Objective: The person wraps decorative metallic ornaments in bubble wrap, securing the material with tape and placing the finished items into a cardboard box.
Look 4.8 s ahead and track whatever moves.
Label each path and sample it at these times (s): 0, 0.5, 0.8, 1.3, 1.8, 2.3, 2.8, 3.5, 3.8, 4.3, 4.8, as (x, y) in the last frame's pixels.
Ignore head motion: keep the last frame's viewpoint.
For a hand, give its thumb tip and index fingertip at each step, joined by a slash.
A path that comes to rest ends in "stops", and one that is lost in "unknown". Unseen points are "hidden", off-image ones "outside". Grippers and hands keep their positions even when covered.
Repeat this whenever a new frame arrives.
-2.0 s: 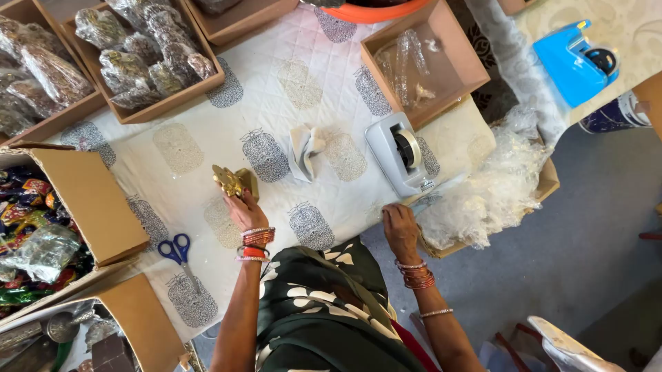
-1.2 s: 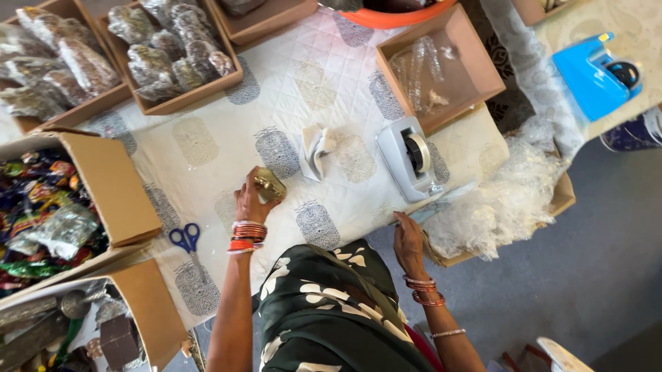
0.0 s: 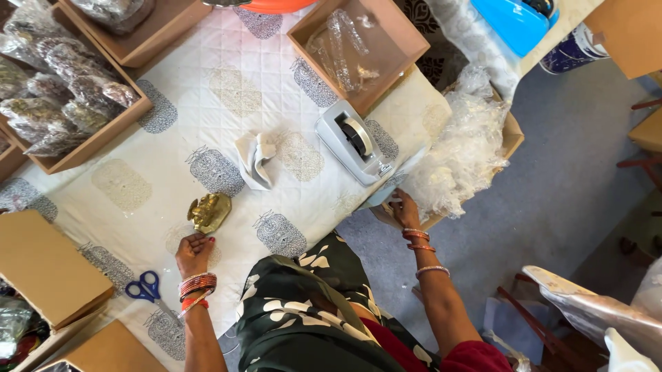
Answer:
small bubble wrap piece: hidden hidden (401, 201) (341, 221) (236, 235) (222, 239) (223, 255) (265, 241) (281, 253) (274, 255) (263, 262)
left hand: (211, 241)/(202, 235) (212, 241)/(204, 235) (212, 243)/(203, 236) (267, 251)/(260, 238) (233, 239)/(218, 232) (217, 242)/(205, 242) (160, 258)/(174, 257) (229, 250)/(207, 229) (260, 240)/(256, 228) (256, 243)/(251, 233) (239, 254)/(234, 246)
right hand: (392, 203)/(394, 188) (386, 191)/(395, 188) (411, 198)/(409, 197) (353, 221)/(350, 216) (267, 242)/(262, 224) (233, 256)/(231, 221) (264, 222)/(265, 211) (305, 201)/(305, 188) (400, 204)/(394, 206) (386, 200)/(395, 186) (390, 192)/(393, 185)

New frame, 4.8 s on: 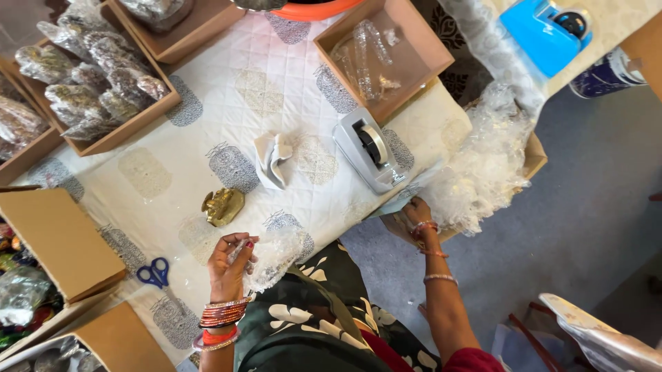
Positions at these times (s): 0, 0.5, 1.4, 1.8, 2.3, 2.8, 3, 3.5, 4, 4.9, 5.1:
small bubble wrap piece: (272, 255) (279, 253) (319, 239) (348, 249) hidden hidden hidden hidden hidden hidden hidden
clear bubble wrap sheet: hidden (429, 217) (321, 217) (315, 218) (262, 216) (245, 227) (274, 226) (237, 229) (209, 217) (187, 220) (187, 218)
left hand: (250, 245)/(246, 237) (266, 236)/(264, 229) (306, 233)/(320, 210) (304, 229)/(306, 220) (262, 225)/(261, 215) (247, 240)/(249, 228) (259, 244)/(264, 238) (188, 247)/(194, 230) (186, 253)/(188, 235) (164, 258)/(196, 251) (175, 261)/(206, 258)
right hand: (404, 203)/(408, 196) (436, 223)/(435, 218) (358, 234)/(353, 209) (359, 252)/(351, 233) (404, 213)/(409, 207) (375, 218)/(362, 214) (312, 208)/(296, 199) (275, 186)/(275, 195) (263, 176)/(256, 182) (244, 203)/(241, 186) (249, 189)/(245, 177)

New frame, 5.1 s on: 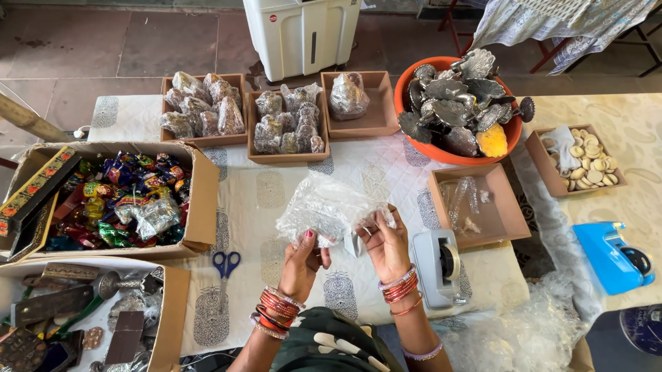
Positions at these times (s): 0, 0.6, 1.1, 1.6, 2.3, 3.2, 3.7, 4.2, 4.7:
clear bubble wrap sheet: (331, 210) (338, 229) (341, 244) (327, 239) (318, 230) (314, 226) (314, 232) (310, 229) (308, 230)
left hand: (309, 232)/(326, 244) (319, 271)/(330, 271) (299, 287)/(269, 210) (291, 235)/(306, 215) (288, 226)/(294, 227) (292, 218)/(293, 216) (289, 218)/(283, 220) (293, 257)/(285, 241) (296, 255)/(290, 246)
right hand: (380, 213)/(379, 205) (402, 198)/(398, 198) (374, 204)/(370, 197) (362, 207)/(359, 206) (334, 230)/(340, 214) (327, 224)/(330, 206) (335, 228)/(334, 214) (335, 242)/(346, 214) (332, 238)/(338, 225)

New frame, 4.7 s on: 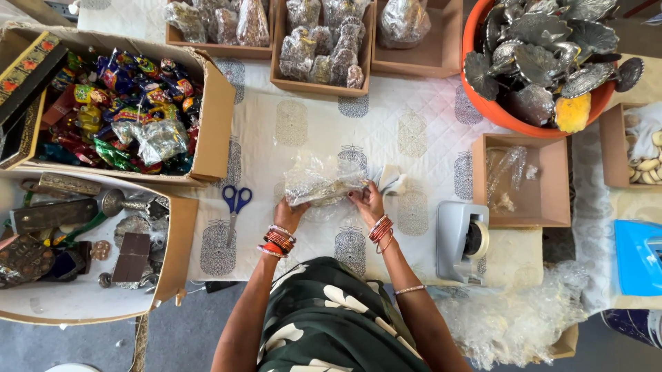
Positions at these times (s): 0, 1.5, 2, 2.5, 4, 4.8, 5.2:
golden brass figurine: (325, 191) (339, 208) (345, 204) (351, 202) (394, 186) (364, 181) (352, 186)
clear bubble wrap sheet: (324, 181) (337, 203) (340, 201) (348, 201) (387, 177) (365, 181) (358, 170)
left hand: (307, 206)/(302, 195) (335, 262)/(331, 207) (340, 257)/(340, 225) (332, 241)/(336, 224) (350, 242)/(350, 229) (332, 203)/(341, 204) (327, 203)/(326, 201)
right hand: (349, 195)/(356, 181) (376, 242)/(386, 204) (381, 241)/(373, 235) (367, 248)/(364, 248) (384, 219)/(384, 217) (355, 223)/(352, 208) (349, 243)/(341, 233)

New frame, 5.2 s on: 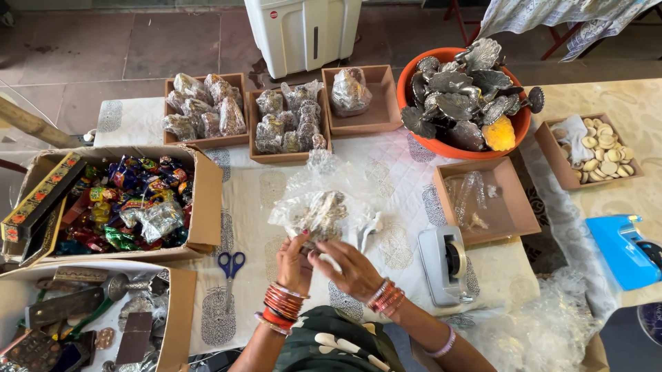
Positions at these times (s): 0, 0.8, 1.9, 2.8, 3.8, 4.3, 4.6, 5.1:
golden brass figurine: (322, 216) (316, 258) (304, 247) (291, 241) (328, 219) stops
clear bubble wrap sheet: (323, 200) (313, 250) (297, 246) (293, 235) (304, 226) (442, 349) (491, 339) (482, 336)
left hand: (304, 236)/(304, 235) (301, 247)/(308, 238) (284, 255)/(300, 245) (290, 244)/(278, 230) (315, 251)/(317, 241) (426, 365)/(433, 338) (463, 371)/(480, 352) (433, 336)/(445, 328)
right hand: (326, 264)/(316, 255) (368, 244)/(351, 239) (322, 290)/(322, 266) (459, 334)/(478, 328) (511, 368)/(510, 368) (470, 364)/(465, 352) (538, 359)/(537, 348) (492, 341)/(511, 323)

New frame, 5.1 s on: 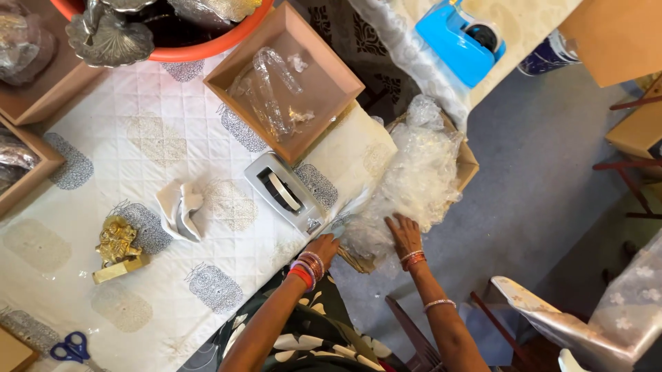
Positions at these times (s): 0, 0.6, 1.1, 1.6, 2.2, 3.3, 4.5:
large clear bubble wrap sheet: hidden hidden hidden hidden (375, 204) (340, 175) (171, 241)
left hand: (327, 257)/(336, 242) (345, 226)/(335, 210) (349, 218)/(342, 196) (359, 225)/(348, 205) (372, 220)/(352, 199) (310, 164)/(313, 171) (72, 253)/(63, 220)
right hand: (374, 235)/(383, 207) (417, 193)/(417, 188) (417, 184)/(417, 177) (417, 186)/(418, 178) (416, 208)/(419, 199) (369, 238)/(366, 223) (379, 205)/(381, 205)

